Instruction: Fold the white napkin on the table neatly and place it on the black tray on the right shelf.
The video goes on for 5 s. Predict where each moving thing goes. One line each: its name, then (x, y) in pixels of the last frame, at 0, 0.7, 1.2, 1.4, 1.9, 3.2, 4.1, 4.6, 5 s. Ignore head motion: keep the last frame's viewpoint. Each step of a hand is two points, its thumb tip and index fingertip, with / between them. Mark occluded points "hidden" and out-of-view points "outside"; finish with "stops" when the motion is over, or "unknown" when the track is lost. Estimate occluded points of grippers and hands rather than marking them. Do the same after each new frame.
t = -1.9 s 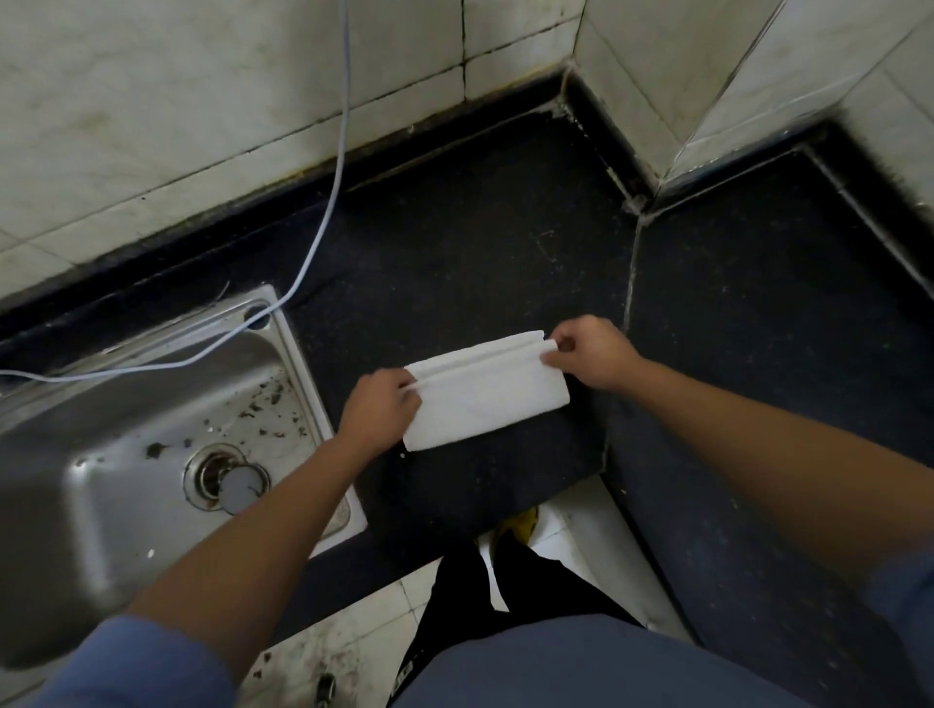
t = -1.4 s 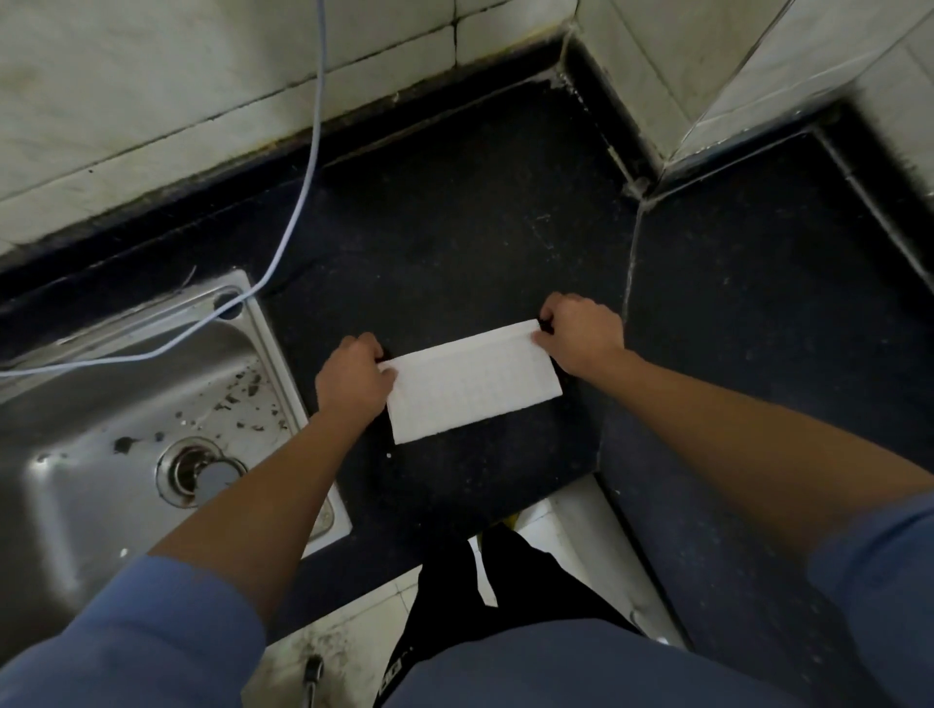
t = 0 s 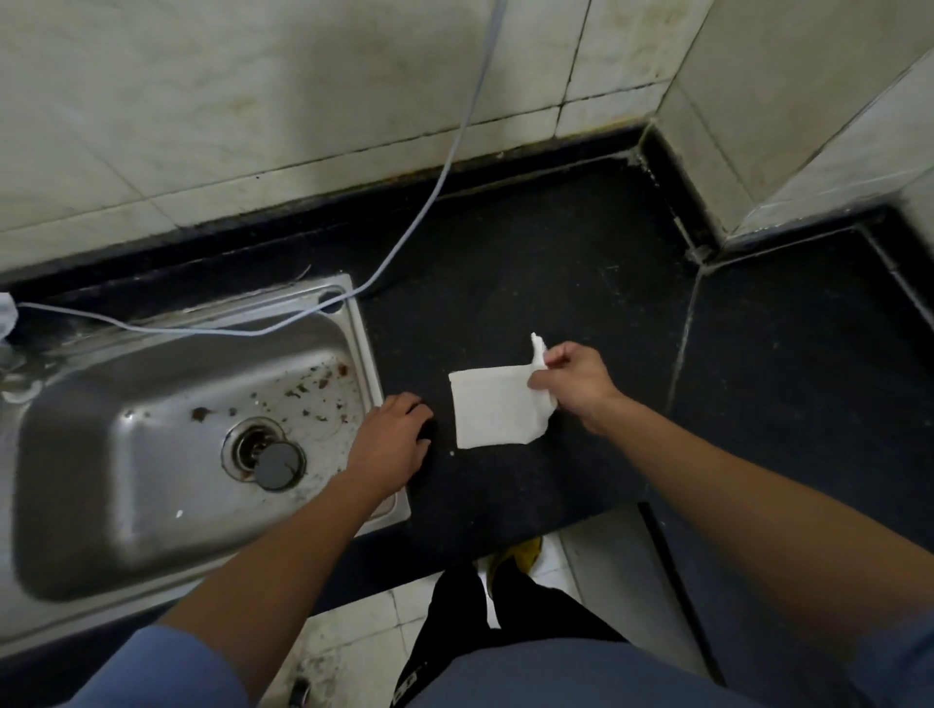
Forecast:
white cloth napkin: (501, 404) (476, 405) (488, 404) (487, 411) (508, 409) outside hidden hidden hidden
left hand: (427, 438)/(431, 408) (454, 426)/(458, 393) (459, 431)/(458, 388) (429, 455)/(426, 420) (409, 450)/(405, 423) outside unknown
right hand: (529, 381)/(541, 363) (498, 405)/(493, 376) (499, 397)/(501, 356) (493, 389)/(491, 359) (509, 398)/(510, 387) outside unknown

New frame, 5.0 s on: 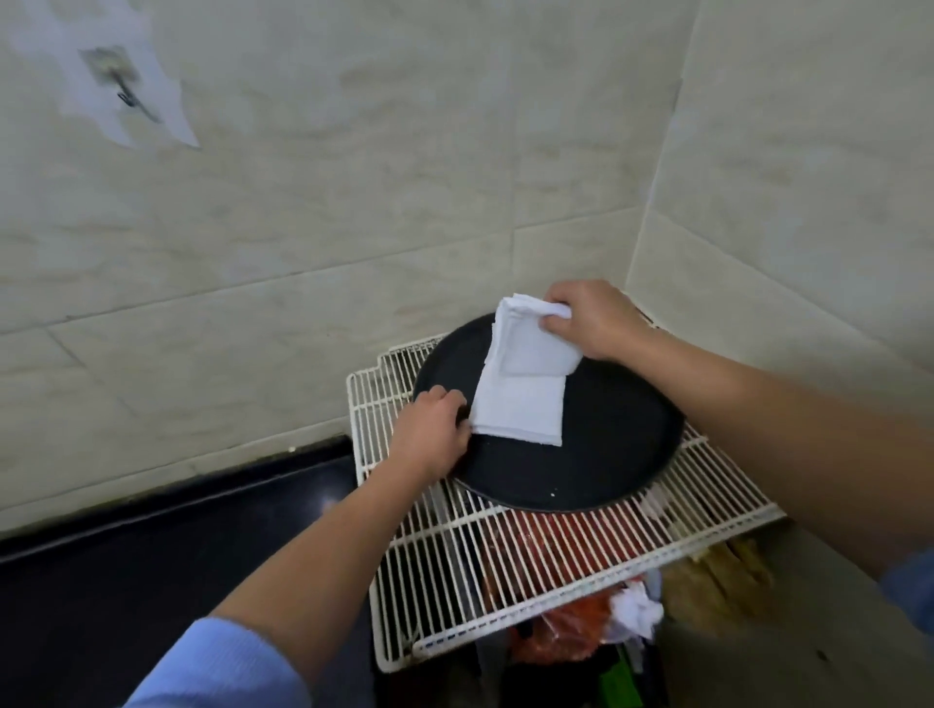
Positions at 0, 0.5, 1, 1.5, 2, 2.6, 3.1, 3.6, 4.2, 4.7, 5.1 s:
white cloth napkin: (534, 339) (531, 332) (517, 330) (530, 336) hidden hidden hidden hidden hidden hidden hidden
left hand: (469, 416)/(463, 405) (464, 417)/(463, 410) (462, 423)/(459, 415) (371, 473)/(371, 455) outside unknown
right hand: (545, 320)/(550, 323) (527, 313)/(534, 310) (502, 345)/(505, 313) (438, 365)/(438, 347) outside unknown

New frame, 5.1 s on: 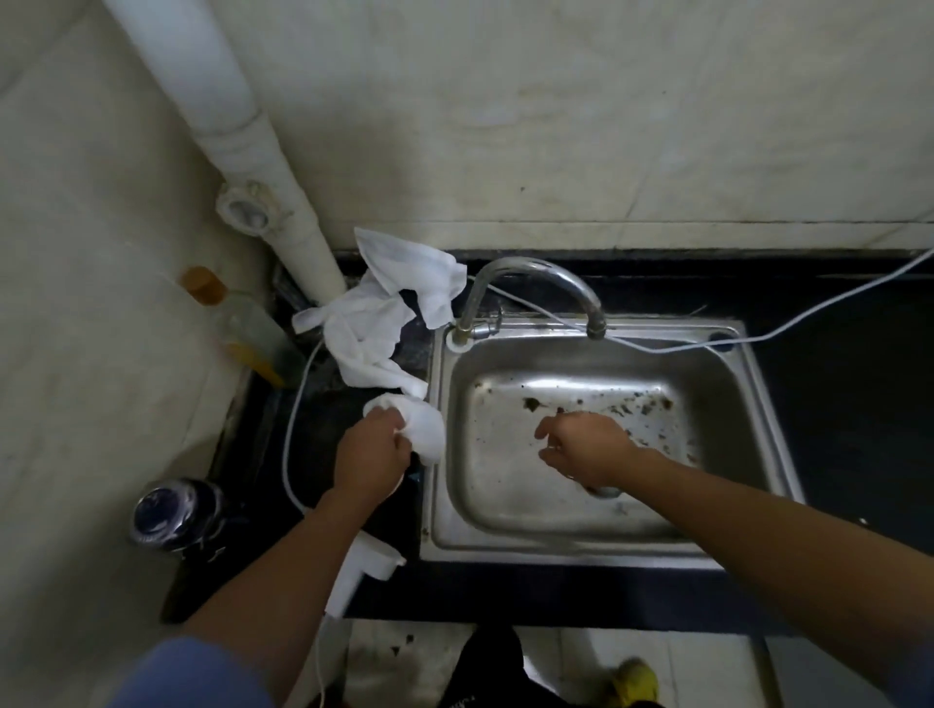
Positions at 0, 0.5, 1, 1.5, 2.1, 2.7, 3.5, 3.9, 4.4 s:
white cloth napkin: (413, 425) (738, 497) outside outside outside outside outside outside outside
left hand: (401, 434)/(400, 425) (710, 484)/(709, 471) outside outside (922, 483)/(912, 489) outside (913, 466)/(879, 437) (913, 459)/(923, 474) outside
right hand: (538, 446)/(535, 430) (843, 574)/(829, 545) outside outside outside outside outside outside outside

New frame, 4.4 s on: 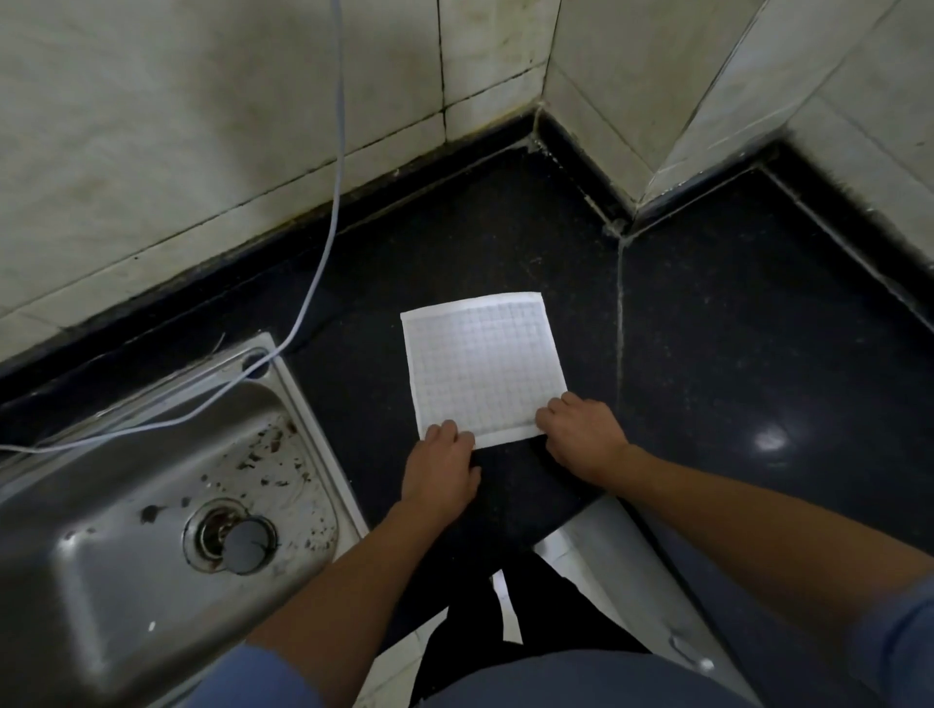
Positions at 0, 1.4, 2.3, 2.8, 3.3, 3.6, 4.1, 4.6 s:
white cloth napkin: (483, 369) (511, 389) (506, 390) (475, 388) (457, 394) (471, 389) (472, 391) (469, 398)
left hand: (479, 461)/(470, 445) (434, 350)/(433, 350) (446, 421)/(449, 381) (404, 425)/(402, 399) (401, 426)/(396, 401) (452, 411)/(454, 367) (450, 420)/(451, 374) (434, 452)/(441, 424)
right hand: (570, 460)/(566, 445) (576, 358)/(584, 347) (566, 379)/(584, 365) (495, 360)/(506, 357) (453, 382)/(459, 373) (491, 433)/(499, 402) (519, 429)/(527, 437) (474, 374)/(471, 351)

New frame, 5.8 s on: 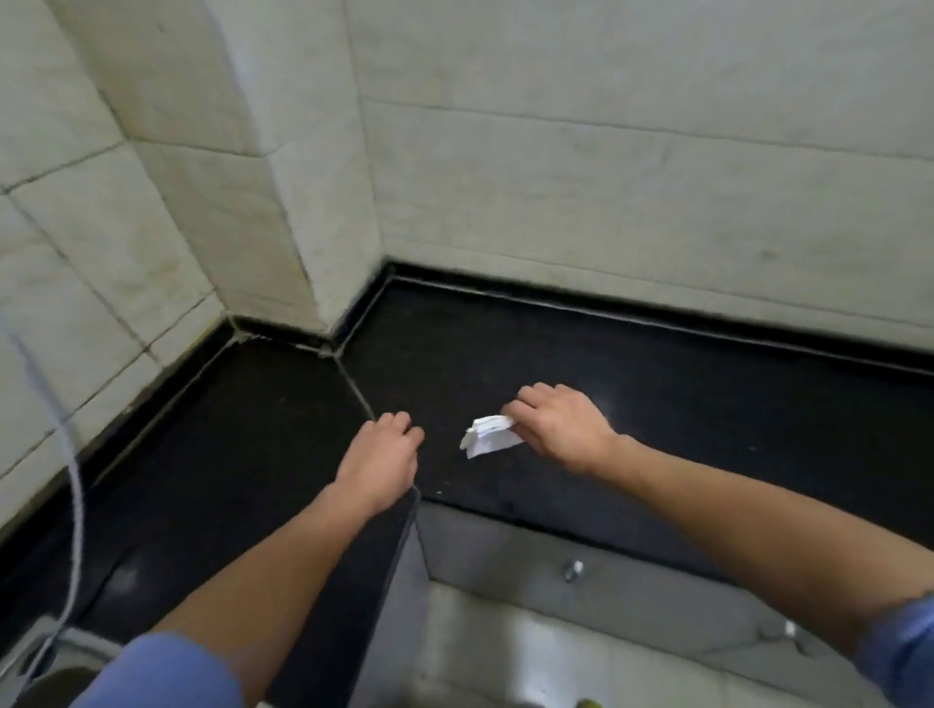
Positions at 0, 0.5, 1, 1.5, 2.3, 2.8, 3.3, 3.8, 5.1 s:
white cloth napkin: (492, 435) outside outside outside outside outside outside hidden hidden
left hand: (415, 450)/(417, 438) (875, 497)/(865, 485) outside outside outside outside outside outside outside
right hand: (517, 424)/(518, 421) outside outside outside outside outside outside outside outside

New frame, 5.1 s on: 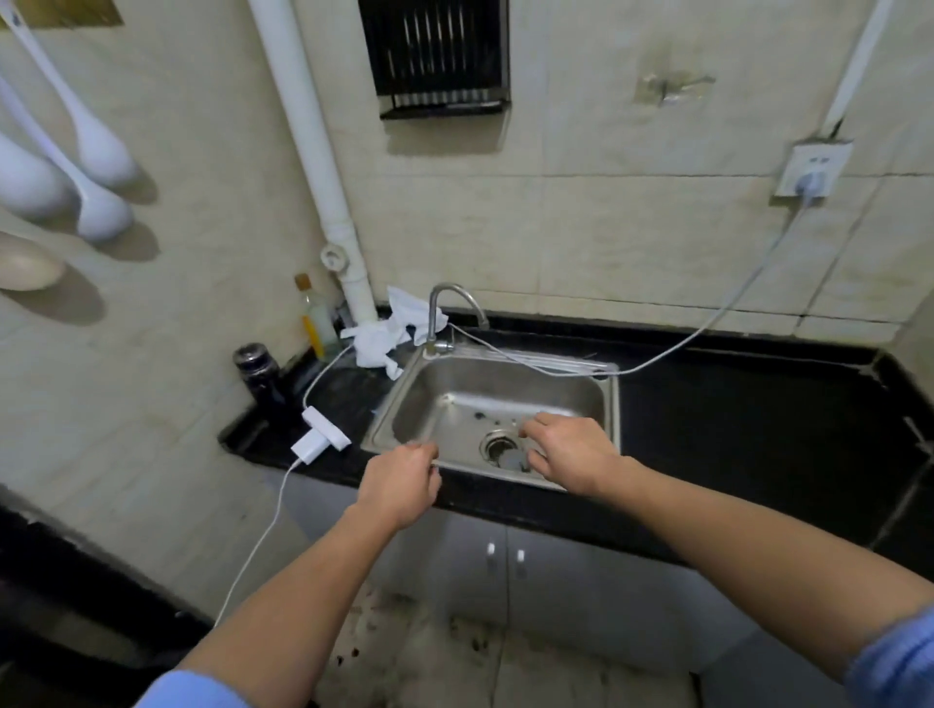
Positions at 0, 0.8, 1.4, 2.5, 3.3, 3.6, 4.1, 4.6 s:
white cloth napkin: (376, 358) (376, 358) (379, 357) (500, 386) (767, 457) (751, 463) (740, 481) (750, 440)
left hand: (437, 465)/(431, 462) (383, 365)/(380, 366) (368, 361)/(369, 349) (491, 377)/(496, 370) (756, 439)/(762, 440) (727, 451)/(738, 453) (725, 445)/(729, 439) (687, 416)/(688, 411)
right hand: (526, 449)/(523, 431) (445, 357)/(440, 351) (427, 372)/(429, 367) (575, 441)/(580, 433) (842, 528)/(851, 523) (817, 511)/(820, 509) (766, 481)/(766, 481) (779, 436)/(784, 434)

